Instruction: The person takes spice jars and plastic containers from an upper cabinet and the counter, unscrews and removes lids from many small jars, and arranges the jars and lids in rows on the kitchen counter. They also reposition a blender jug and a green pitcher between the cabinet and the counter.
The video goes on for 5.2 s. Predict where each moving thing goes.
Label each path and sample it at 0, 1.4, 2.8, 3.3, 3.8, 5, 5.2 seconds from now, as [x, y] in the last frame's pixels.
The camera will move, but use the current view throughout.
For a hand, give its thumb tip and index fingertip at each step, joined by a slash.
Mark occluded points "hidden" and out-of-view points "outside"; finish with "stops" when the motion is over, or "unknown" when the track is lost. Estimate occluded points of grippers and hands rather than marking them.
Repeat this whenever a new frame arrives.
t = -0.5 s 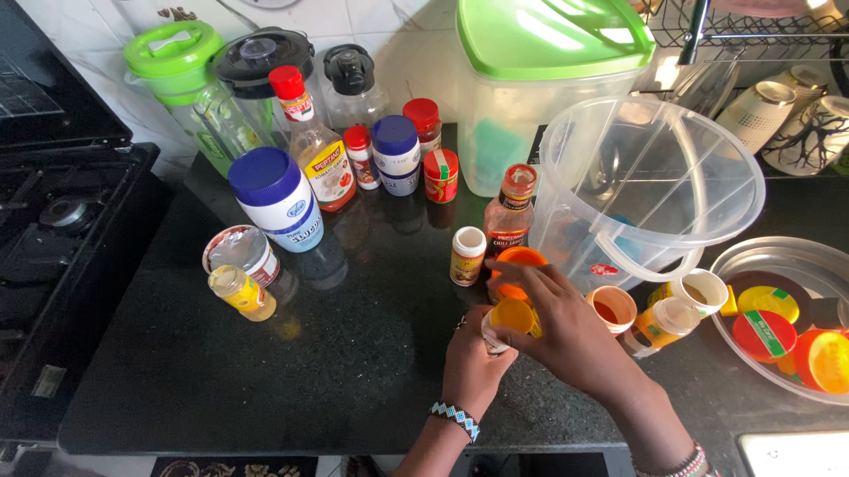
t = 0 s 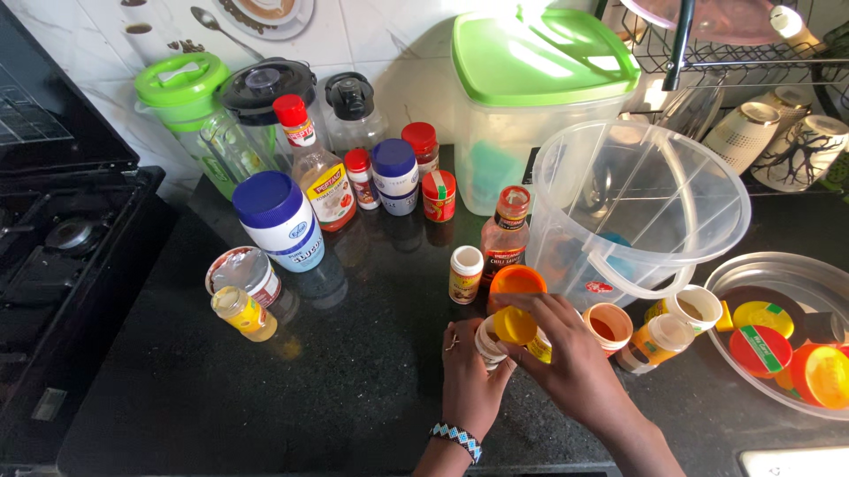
small clear spice jar with white label: [490, 344] [481, 314] [494, 309] stops
small yellow lid: [515, 325] [760, 318] [719, 284] stops
red-labelled spice jar: [439, 204] [439, 204] [439, 204] [423, 200] [392, 329] [432, 348] [432, 345]
red lid with green and white seal strip: [439, 184] [439, 184] [439, 184] [418, 241] [396, 303] [430, 327] [431, 327]
left hand: [517, 352]/[487, 323] [492, 346]/[472, 334] [344, 306]/[396, 271] [327, 286]/[380, 269] [420, 338]/[373, 290] [469, 351]/[437, 317] [469, 351]/[438, 319]
right hand: [506, 353]/[505, 297] [738, 323]/[788, 303] [392, 275]/[382, 244] [418, 207]/[426, 181] [384, 328]/[388, 277] [432, 359]/[426, 299] [437, 356]/[420, 304]

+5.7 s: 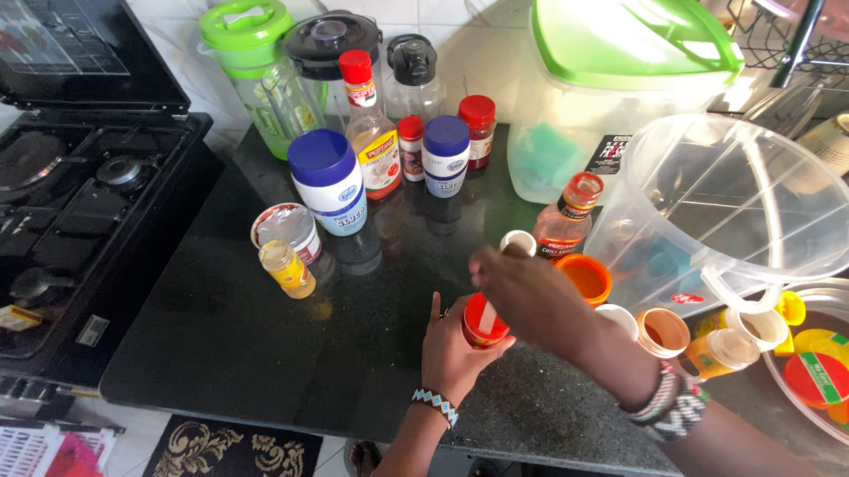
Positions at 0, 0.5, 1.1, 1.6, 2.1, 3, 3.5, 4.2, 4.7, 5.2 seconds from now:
red-labelled spice jar: [480, 337] [477, 336] [477, 323] [488, 319] [504, 302] [505, 312] stops
red lid with green and white seal strip: [484, 315] [479, 317] [489, 284] [579, 296] [630, 316] outside outside hidden hidden hidden
small white jar with blue lid: [446, 156] [446, 156] [446, 156] [446, 156] [446, 156] [446, 156] [446, 156] [446, 156] [447, 166] [419, 205]
left hand: [513, 343]/[485, 308] [511, 342]/[479, 302] [507, 334]/[479, 293] [515, 344]/[464, 302] [519, 333]/[510, 317] [839, 430]/[845, 436] [677, 370]/[686, 387] [460, 309]/[456, 250] [435, 286]/[406, 256] [436, 284]/[396, 245]
right hand: [474, 288]/[467, 270] [463, 286]/[454, 255] [483, 311]/[478, 254] [598, 298]/[591, 273] [624, 351]/[654, 289] outside [804, 407]/[830, 390] [469, 217]/[424, 198] [446, 152]/[466, 121] [417, 209]/[434, 171]

